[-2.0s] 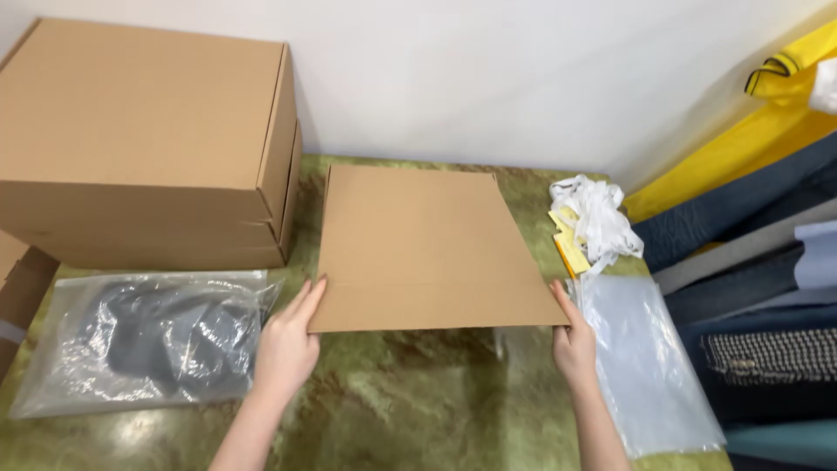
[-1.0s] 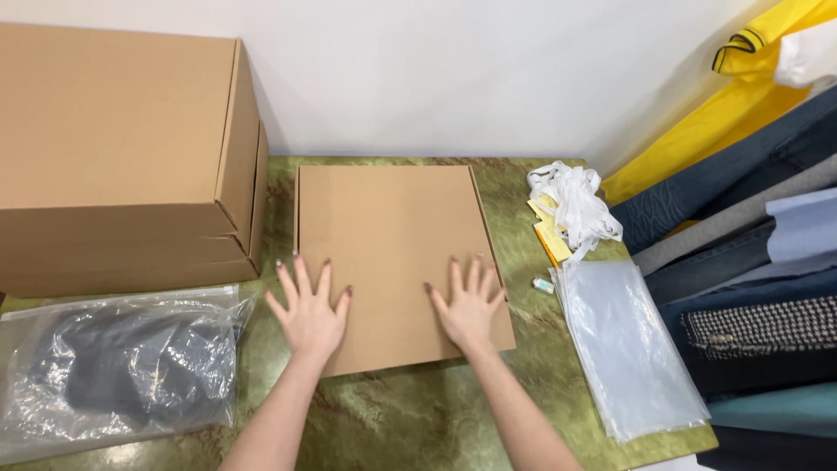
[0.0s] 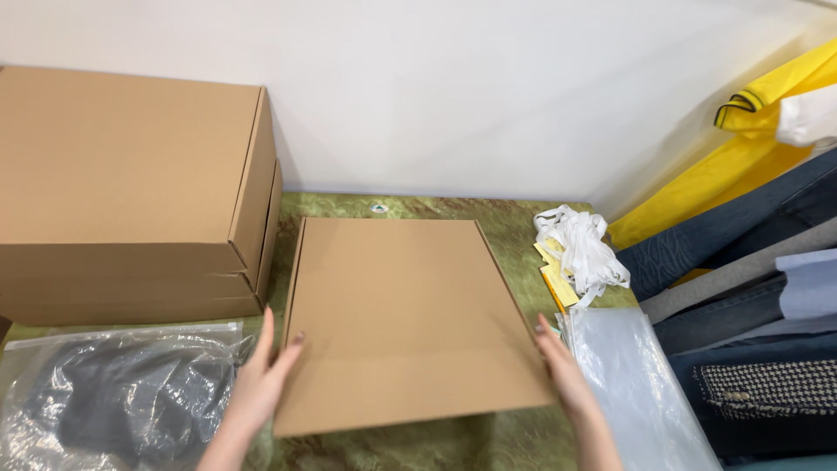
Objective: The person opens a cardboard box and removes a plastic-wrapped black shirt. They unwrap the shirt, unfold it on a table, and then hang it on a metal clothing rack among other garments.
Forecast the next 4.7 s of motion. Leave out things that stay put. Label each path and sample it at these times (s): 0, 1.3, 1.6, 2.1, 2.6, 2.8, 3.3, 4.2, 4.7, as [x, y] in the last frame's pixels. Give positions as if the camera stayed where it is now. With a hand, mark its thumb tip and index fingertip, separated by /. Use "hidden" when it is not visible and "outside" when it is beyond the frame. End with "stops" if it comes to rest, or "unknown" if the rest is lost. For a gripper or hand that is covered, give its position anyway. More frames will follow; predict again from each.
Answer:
plain brown cardboard box: [403, 321] [433, 261] [432, 257] [428, 254] [424, 253] [423, 252] [418, 250] [411, 261] [415, 262]
left hand: [302, 333]/[266, 304] [275, 227]/[276, 235] [282, 227]/[278, 257] [280, 222]/[276, 260] [278, 209]/[269, 245] [277, 208]/[264, 241] [271, 206]/[247, 236] [306, 180]/[300, 144] [388, 194]/[377, 209]
right hand: [541, 333]/[539, 314] [586, 251]/[575, 269] [584, 252]/[572, 271] [577, 235]/[574, 277] [573, 228]/[580, 271] [570, 227]/[578, 270] [567, 224]/[573, 268] [575, 210]/[542, 207] [393, 188]/[400, 199]

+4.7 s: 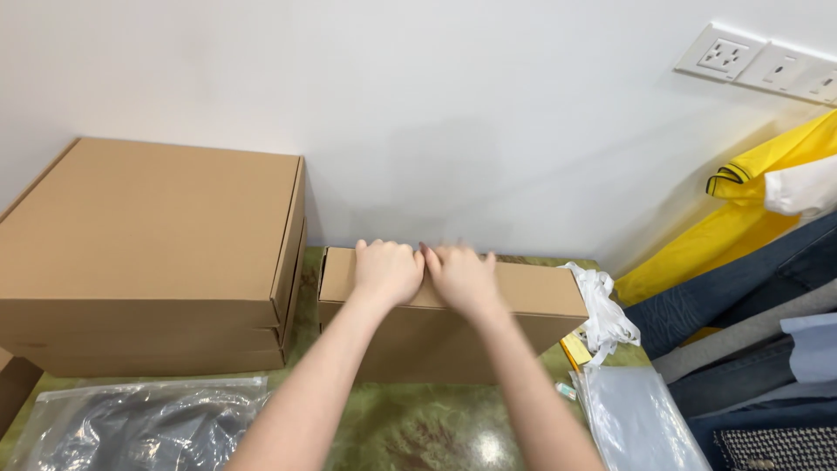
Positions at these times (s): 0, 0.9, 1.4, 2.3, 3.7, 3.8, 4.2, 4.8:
plain brown cardboard box: [442, 318] [439, 319] [441, 326] [449, 347] [424, 418] [424, 414] [428, 401] [428, 401]
left hand: [419, 255]/[406, 267] [399, 246]/[382, 259] [394, 266]/[376, 276] [360, 315]/[343, 313] outside/[372, 448] outside/[373, 436] [402, 434]/[380, 390] [401, 401]/[384, 361]
right hand: [424, 250]/[428, 259] [518, 257]/[525, 270] [540, 274]/[552, 286] [569, 325]/[575, 335] outside/[483, 442] [449, 468]/[478, 432] [439, 423]/[466, 391] [433, 392]/[461, 365]

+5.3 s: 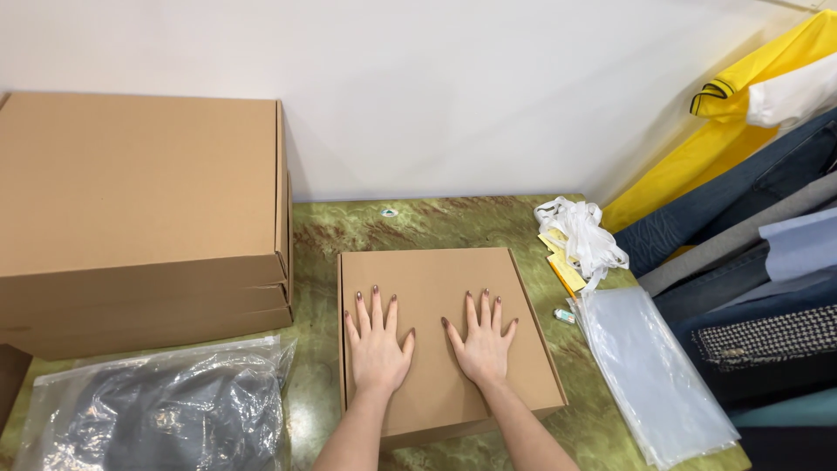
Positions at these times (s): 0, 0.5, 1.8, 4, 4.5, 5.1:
plain brown cardboard box: [438, 336] [438, 336] [438, 336] [410, 202] [194, 209] [155, 156]
left hand: [412, 332]/[394, 299] [412, 331]/[394, 298] [412, 328]/[395, 294] [257, 290]/[204, 250] outside outside
right hand: [446, 323]/[469, 295] [446, 322]/[468, 295] [448, 323]/[469, 295] [532, 247]/[511, 226] [299, 241]/[334, 211] [209, 180]/[198, 169]

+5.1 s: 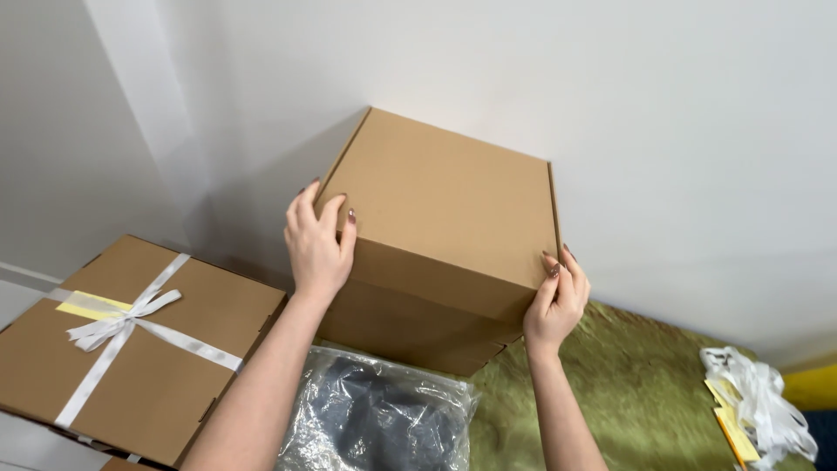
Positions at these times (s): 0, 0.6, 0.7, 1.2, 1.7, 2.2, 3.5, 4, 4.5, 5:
plain brown cardboard box: [445, 216] [424, 224] stops
clear plastic zip bag: [382, 416] [382, 416] [382, 416] [404, 446] [562, 469] outside outside [608, 427] [592, 434] [576, 427]
folded black shirt: [390, 419] [390, 419] [390, 419] [407, 443] [571, 459] [593, 466] [591, 452] [609, 368] [621, 383] [613, 384]
left hand: [349, 216]/[340, 202] [315, 305]/[269, 283] [307, 361]/[271, 345] [337, 439]/[325, 426] outside outside outside [577, 413]/[577, 386] outside outside
right hand: [556, 272]/[545, 259] [531, 329]/[568, 309] [498, 383]/[535, 367] outside/[481, 455] [609, 460]/[643, 446] outside outside outside outside outside

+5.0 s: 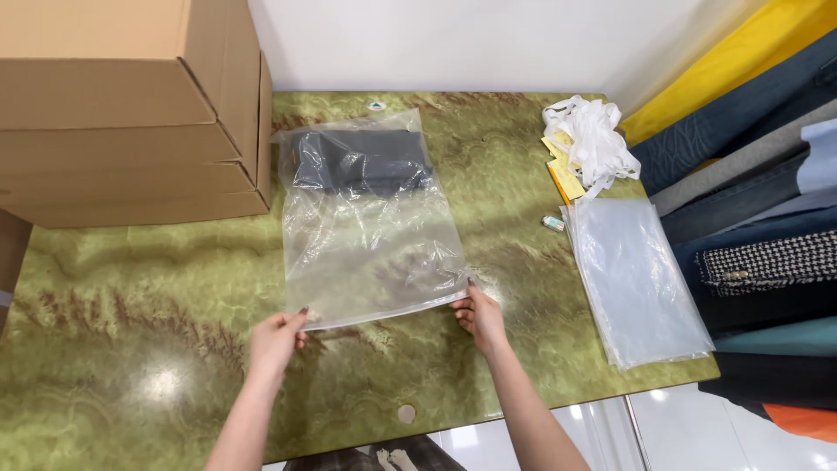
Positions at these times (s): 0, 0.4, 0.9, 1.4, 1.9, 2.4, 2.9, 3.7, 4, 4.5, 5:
clear plastic zip bag: [369, 220] [366, 219] [357, 226] [347, 228] [349, 226] [375, 226] [380, 231] [385, 232] [384, 232] [381, 231] [400, 221]
left hand: [305, 318]/[306, 325] [283, 309]/[287, 319] [373, 326]/[382, 333] [426, 314]/[429, 334] [409, 312]/[410, 325] [328, 328]/[328, 345] [321, 340]/[323, 352] [374, 349]/[367, 341] [371, 338]/[366, 334] [390, 313]/[382, 324] [422, 297]/[421, 309]
right hand: [467, 285]/[460, 296] [460, 291]/[461, 302] [448, 299]/[444, 325] [432, 314]/[437, 339] [444, 311]/[449, 328] [491, 286]/[501, 303] [497, 278]/[505, 294] [504, 275]/[508, 292] [503, 275]/[504, 291] [487, 291]/[484, 305] [393, 280]/[385, 251]

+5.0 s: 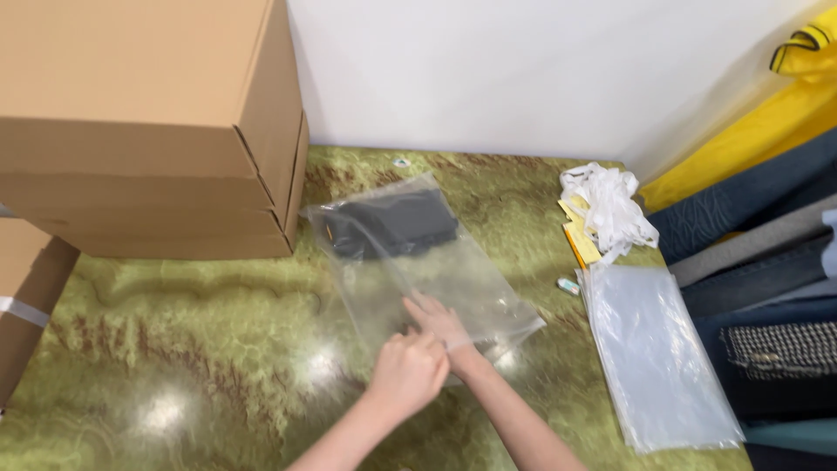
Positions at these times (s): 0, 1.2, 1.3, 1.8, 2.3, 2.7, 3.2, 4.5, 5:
clear plastic zip bag: [421, 272] [458, 307] [453, 308] [429, 310] [419, 305] [417, 304] [413, 294] stops
folded black shirt: [390, 224] [392, 222] [395, 225] [434, 257] [458, 290] [487, 344] [521, 380] [520, 235] [469, 150]
left hand: [437, 350]/[435, 361] [352, 237]/[342, 227] [353, 245]/[342, 231] [354, 256]/[343, 231] [387, 276]/[368, 245] [387, 300]/[374, 269] [387, 301]/[373, 271] [377, 280]/[363, 252] [377, 286]/[362, 253]
right hand: [410, 329]/[404, 299] [372, 271]/[381, 272] [378, 270]/[384, 259] [425, 327]/[417, 279] [440, 337]/[483, 285] [472, 373]/[515, 332] [505, 387]/[550, 366] [539, 231]/[535, 235] [483, 148]/[487, 159]

